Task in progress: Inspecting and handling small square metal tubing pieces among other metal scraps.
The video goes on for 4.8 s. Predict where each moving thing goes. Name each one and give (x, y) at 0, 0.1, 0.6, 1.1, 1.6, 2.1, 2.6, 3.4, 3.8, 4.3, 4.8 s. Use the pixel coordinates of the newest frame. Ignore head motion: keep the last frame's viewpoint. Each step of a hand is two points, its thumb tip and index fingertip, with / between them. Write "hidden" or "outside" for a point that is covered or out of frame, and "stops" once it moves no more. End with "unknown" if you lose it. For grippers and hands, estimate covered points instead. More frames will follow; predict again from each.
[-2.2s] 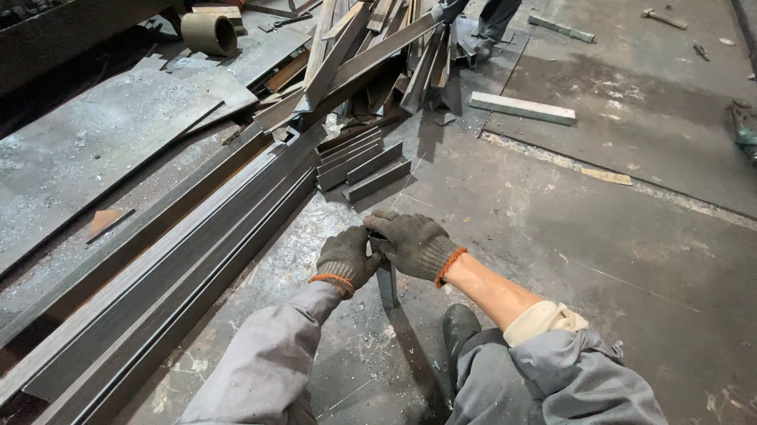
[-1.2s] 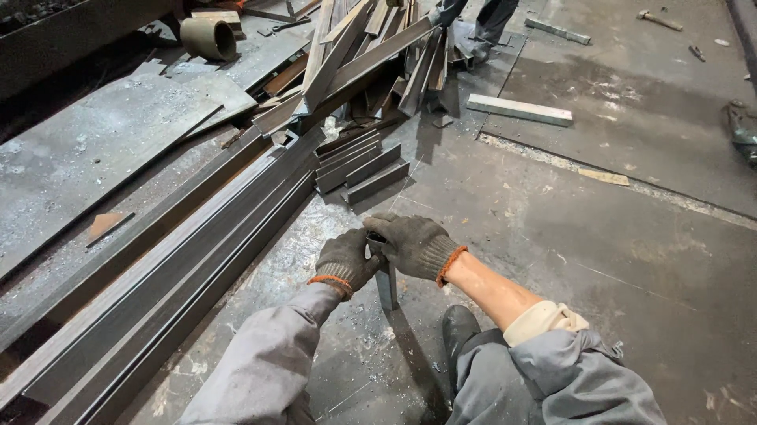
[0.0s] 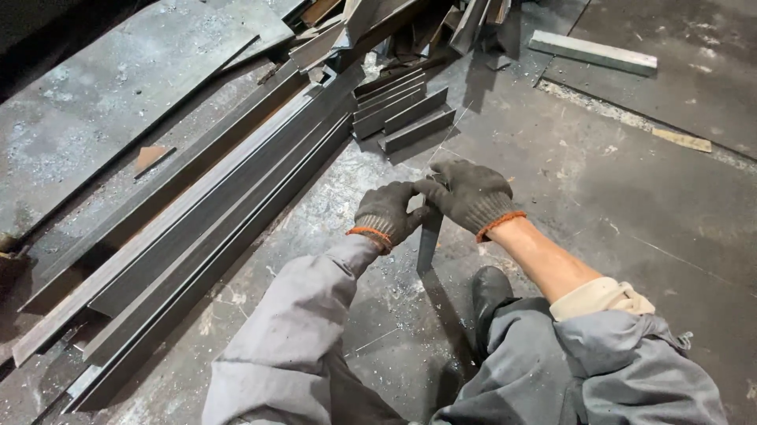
left hand: (429, 215)/(415, 194) (429, 215)/(418, 191) (422, 214)/(415, 194) (426, 215)/(414, 191) (431, 224)/(426, 196) (435, 219)/(423, 194) (424, 219)/(409, 197) (434, 223)/(427, 202) (431, 221)/(416, 209) (427, 214)/(410, 200) (431, 214)/(413, 199)
right hand: (415, 182)/(438, 166) (417, 192)/(440, 183) (415, 203)/(424, 170) (417, 201)/(421, 171) (414, 201)/(440, 180) (409, 200)/(417, 164) (410, 206)/(414, 171) (417, 203)/(430, 170) (424, 208)/(418, 179) (421, 206)/(418, 176) (421, 205)/(417, 168)

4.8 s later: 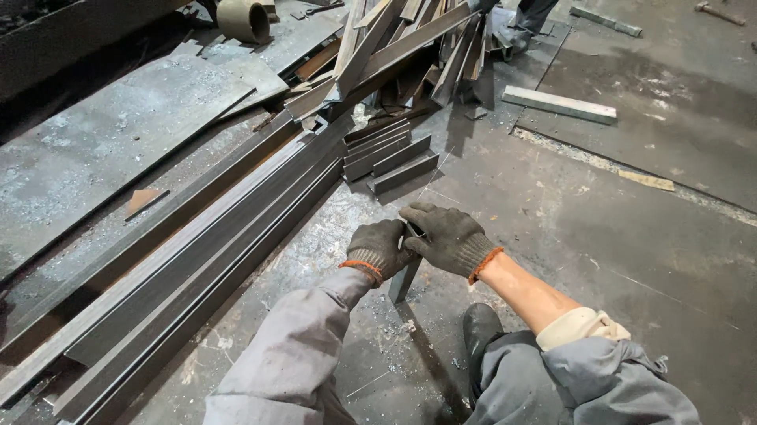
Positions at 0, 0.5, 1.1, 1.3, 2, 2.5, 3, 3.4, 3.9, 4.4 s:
left hand: (418, 253)/(400, 239) (418, 251)/(398, 237) (416, 247)/(395, 243) (418, 244)/(395, 242) (415, 258)/(401, 241) (413, 249)/(401, 213) (410, 244)/(397, 236) (406, 246)/(398, 244) (410, 242)/(396, 227) (407, 250)/(394, 226)
right hand: (407, 245)/(403, 210) (408, 244)/(405, 208) (424, 243)/(398, 211) (426, 244)/(401, 212) (398, 250)/(403, 213) (399, 245)/(397, 203) (402, 242)/(403, 193) (404, 237)/(399, 195) (413, 239)/(398, 211) (408, 243)/(403, 208)

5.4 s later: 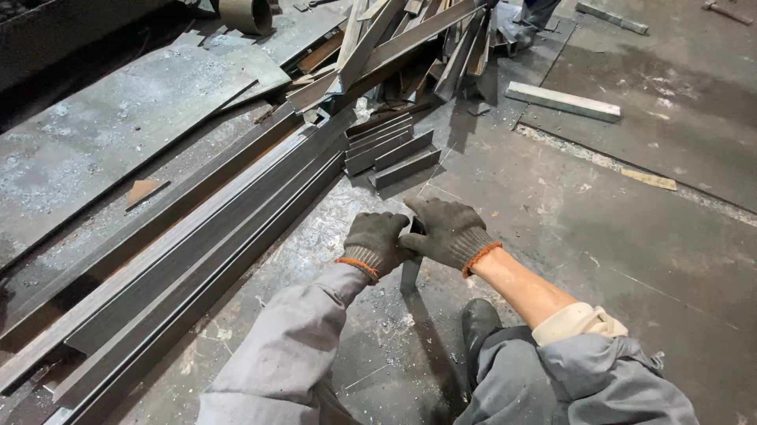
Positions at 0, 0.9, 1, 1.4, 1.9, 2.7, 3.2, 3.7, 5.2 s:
short square steel tube: (413, 257) (414, 262) (414, 264) (409, 267) (411, 267) (411, 269) (410, 269) (409, 269) (427, 271)
right hand: (404, 243)/(411, 199) (418, 236)/(409, 204) (420, 237)/(414, 206) (418, 240)/(409, 206) (420, 241)/(412, 206) (426, 243)/(412, 207) (429, 240)/(409, 211) (418, 243)/(424, 227) (416, 239)/(418, 211)

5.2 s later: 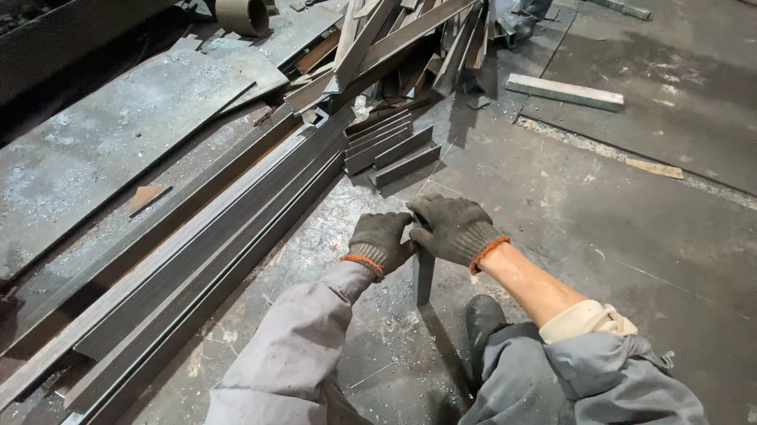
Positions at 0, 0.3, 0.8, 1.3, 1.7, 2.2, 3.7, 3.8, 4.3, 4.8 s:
left hand: (420, 247)/(408, 223) (422, 246)/(414, 232) (420, 259)/(412, 229) (421, 256)/(411, 227) (419, 253)/(401, 237) (427, 247)/(412, 231) (419, 251)/(399, 236) (419, 253)/(404, 231) (420, 252)/(407, 228) (424, 250)/(401, 241)
right hand: (413, 233)/(415, 205) (416, 230)/(421, 202) (413, 242)/(414, 211) (416, 240)/(410, 219) (413, 238)/(408, 204) (419, 234)/(414, 203) (412, 234)/(397, 215) (414, 233)/(401, 213) (412, 237)/(405, 220) (412, 239)/(403, 213)

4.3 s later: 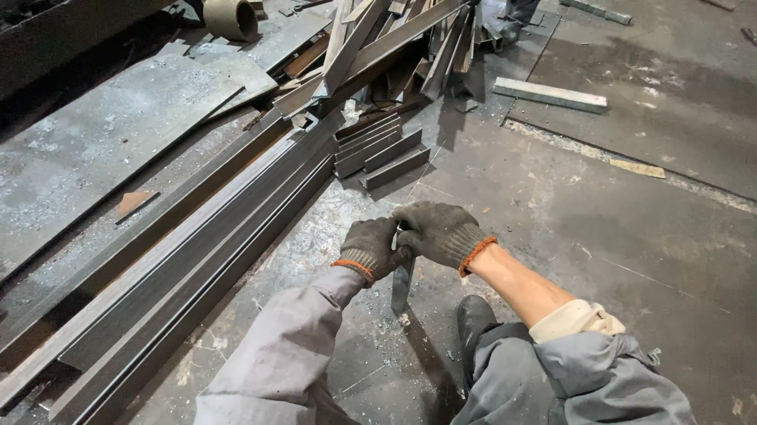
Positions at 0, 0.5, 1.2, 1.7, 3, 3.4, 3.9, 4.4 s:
right hand: (401, 238)/(394, 222) (401, 241)/(392, 215) (401, 243)/(396, 216) (397, 243)/(398, 211) (398, 233)/(401, 208) (401, 224)/(408, 207) (400, 235)/(397, 215) (398, 243)/(394, 215)

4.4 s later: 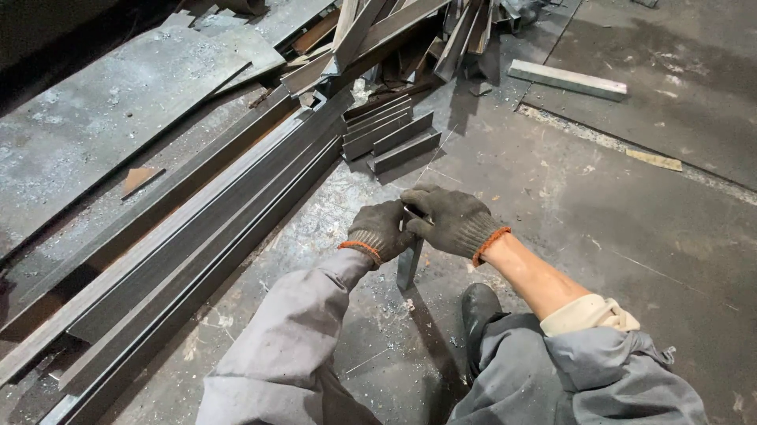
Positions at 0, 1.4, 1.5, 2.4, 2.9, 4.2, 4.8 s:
right hand: (409, 227)/(405, 198) (407, 222)/(409, 190) (409, 222)/(403, 193) (408, 226)/(419, 196) (415, 226)/(421, 195) (411, 224)/(418, 192) (410, 227)/(411, 194)

